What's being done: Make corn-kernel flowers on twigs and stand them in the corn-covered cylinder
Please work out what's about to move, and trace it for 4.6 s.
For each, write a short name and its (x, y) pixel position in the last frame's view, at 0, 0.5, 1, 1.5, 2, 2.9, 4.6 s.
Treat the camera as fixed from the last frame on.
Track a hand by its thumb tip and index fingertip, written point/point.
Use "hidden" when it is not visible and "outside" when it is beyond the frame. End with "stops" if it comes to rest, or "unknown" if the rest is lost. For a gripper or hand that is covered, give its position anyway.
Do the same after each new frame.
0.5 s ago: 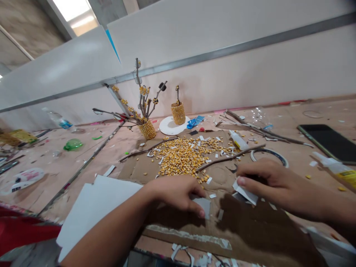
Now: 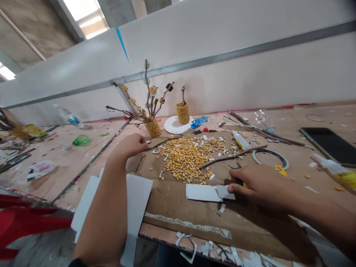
left hand: (153, 146)/(150, 146) (149, 141)/(148, 138) (133, 129)/(131, 126) (134, 127)/(131, 123) (134, 126)/(131, 122) (132, 121)/(132, 120) (117, 122)/(119, 123)

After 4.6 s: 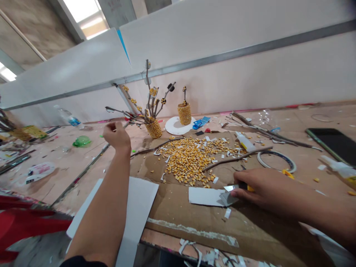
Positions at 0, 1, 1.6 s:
small cardboard piece: (228, 198) (240, 162) (228, 174)
yellow utility knife: (244, 186) (247, 162) (254, 160)
left hand: (119, 123)/(121, 124) (234, 197)/(227, 193) (225, 168)/(221, 175)
right hand: (231, 190)/(243, 193) (247, 164)/(251, 171) (239, 167)/(245, 166)

